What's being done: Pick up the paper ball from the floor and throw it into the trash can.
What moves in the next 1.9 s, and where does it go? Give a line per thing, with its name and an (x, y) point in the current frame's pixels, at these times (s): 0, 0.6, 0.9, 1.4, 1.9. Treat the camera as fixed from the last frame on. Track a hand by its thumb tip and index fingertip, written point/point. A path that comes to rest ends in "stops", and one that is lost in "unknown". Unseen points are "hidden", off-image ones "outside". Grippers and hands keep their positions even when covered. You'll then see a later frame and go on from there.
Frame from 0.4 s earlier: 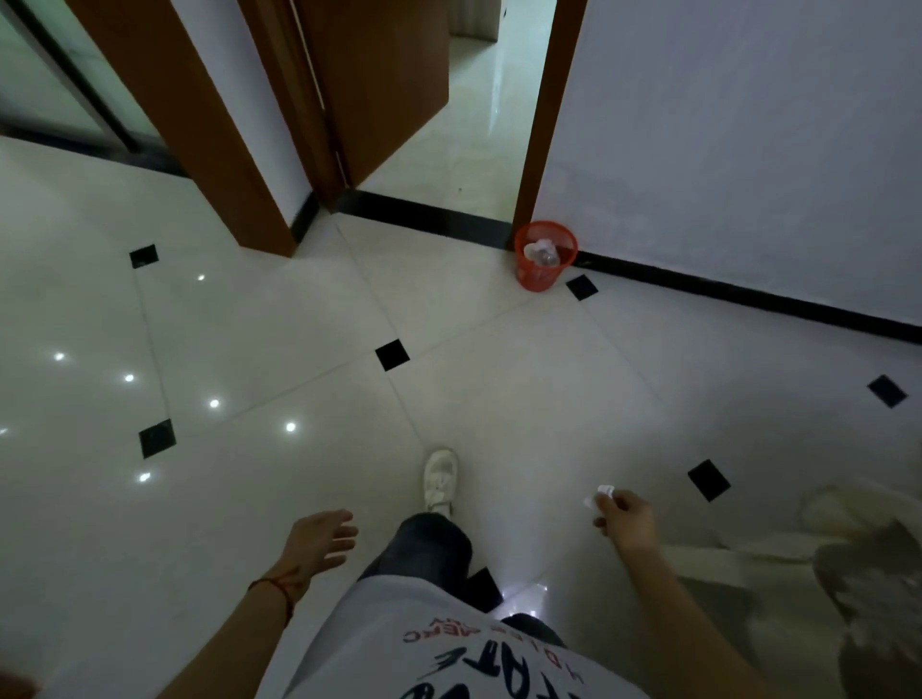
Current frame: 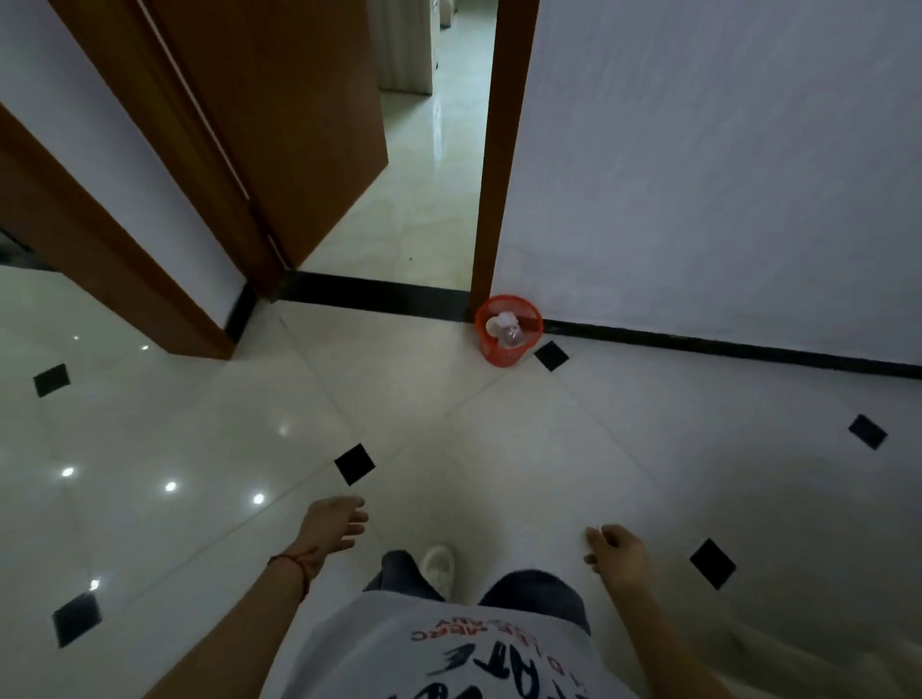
small white paper ball: (615, 538) (600, 327) (563, 278) (524, 299) (513, 305)
left hand: (361, 498)/(366, 505) (446, 298)/(447, 309) (439, 307)/(441, 316) (450, 318)/(455, 319) (451, 335)/(457, 333)
right hand: (589, 532)/(589, 549) (601, 321)/(599, 331) (565, 274)/(563, 283) (525, 296)/(526, 305) (512, 296)/(519, 301)

